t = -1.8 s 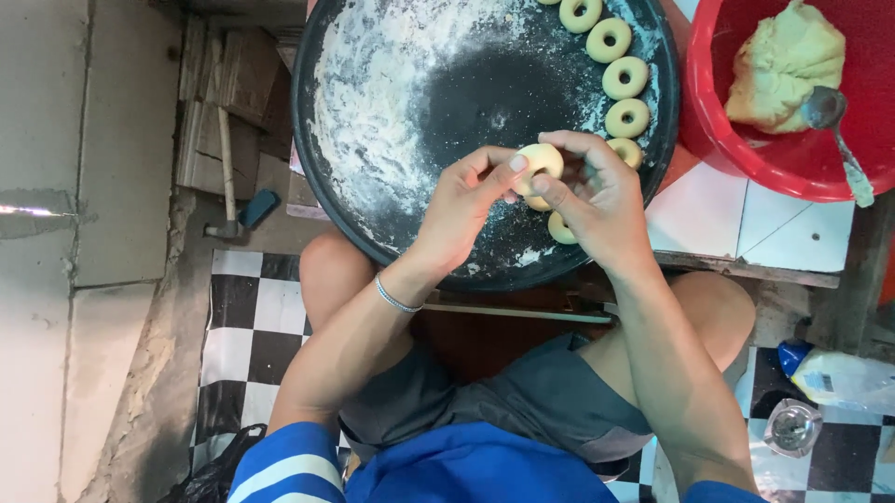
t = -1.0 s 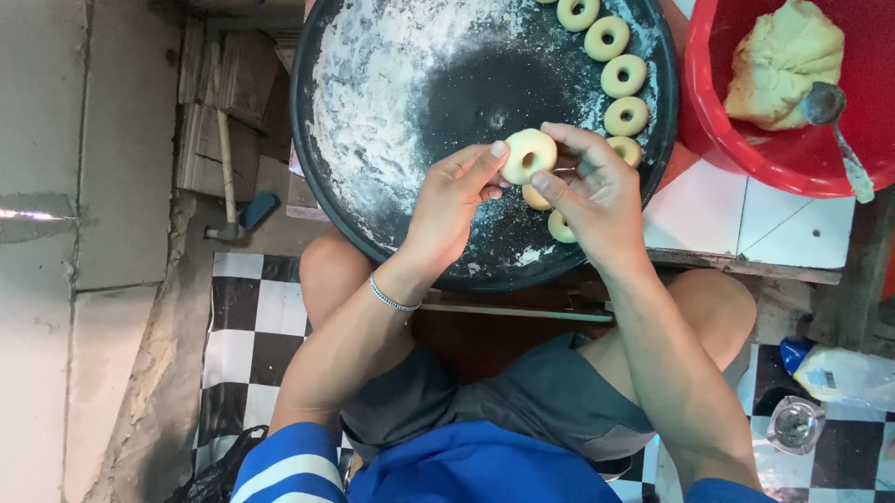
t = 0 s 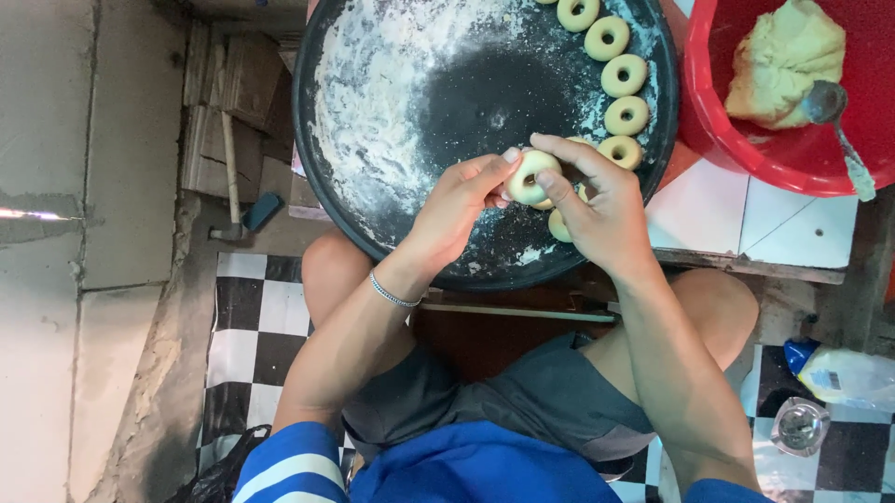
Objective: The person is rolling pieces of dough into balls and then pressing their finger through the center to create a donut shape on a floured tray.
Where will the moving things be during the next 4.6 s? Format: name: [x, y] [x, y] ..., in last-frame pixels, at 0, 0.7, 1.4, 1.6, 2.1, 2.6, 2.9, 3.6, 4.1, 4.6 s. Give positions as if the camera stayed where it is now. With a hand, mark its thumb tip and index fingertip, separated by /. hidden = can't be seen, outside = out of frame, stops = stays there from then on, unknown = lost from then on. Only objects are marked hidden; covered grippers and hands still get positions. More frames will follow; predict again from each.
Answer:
left hand: [513, 156]/[523, 184] [510, 155]/[521, 168] [512, 155]/[520, 156] [507, 155]/[520, 164] [505, 150]/[518, 164] [504, 153]/[518, 160] [511, 156]/[529, 174] [500, 149]/[519, 160] stops

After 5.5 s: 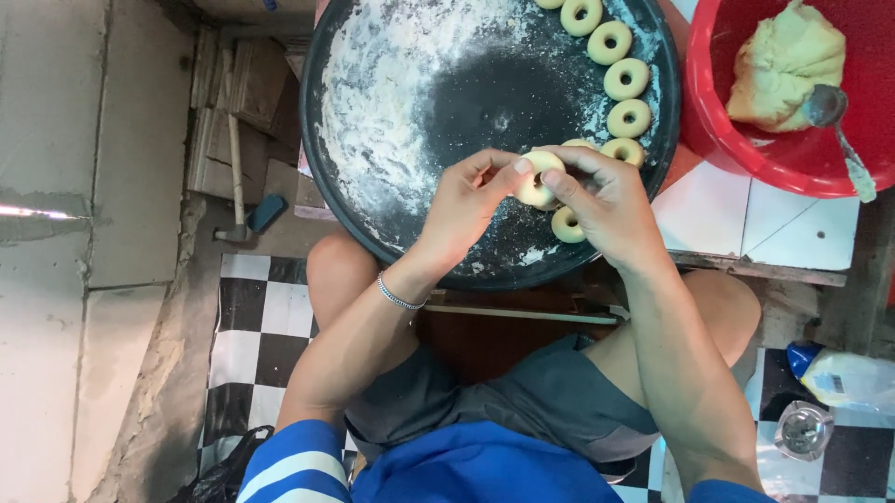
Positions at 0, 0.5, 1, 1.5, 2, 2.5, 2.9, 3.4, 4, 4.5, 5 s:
left hand: [531, 162]/[537, 168] [521, 164]/[529, 185] [513, 153]/[527, 165] [516, 159]/[526, 176] [516, 158]/[524, 181] [515, 157]/[528, 176] [514, 156]/[523, 172] [513, 156]/[526, 163] [517, 158]/[534, 179] [516, 161]/[520, 183] [516, 161]/[526, 180]

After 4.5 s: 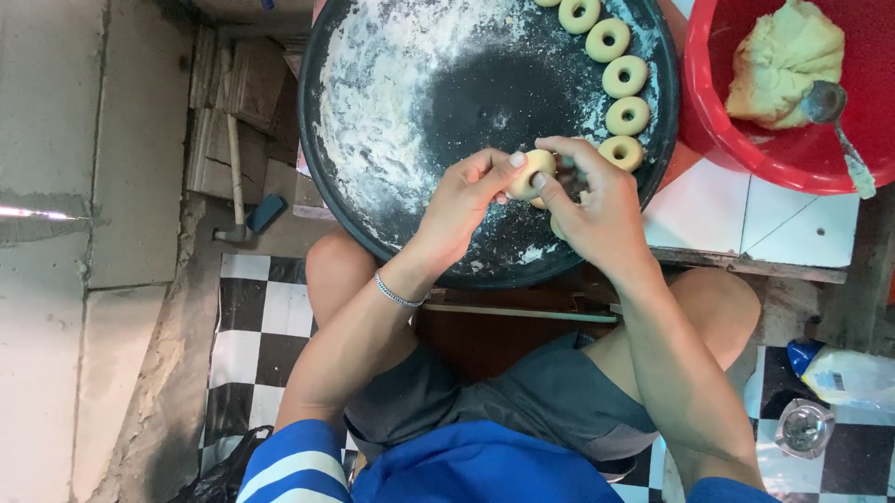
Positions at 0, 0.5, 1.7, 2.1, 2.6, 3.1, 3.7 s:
left hand: [515, 158]/[519, 181] [515, 159]/[525, 178] [519, 160]/[530, 166] [514, 153]/[528, 157] [518, 158]/[526, 157] [515, 157]/[527, 155] [518, 160]/[530, 168]

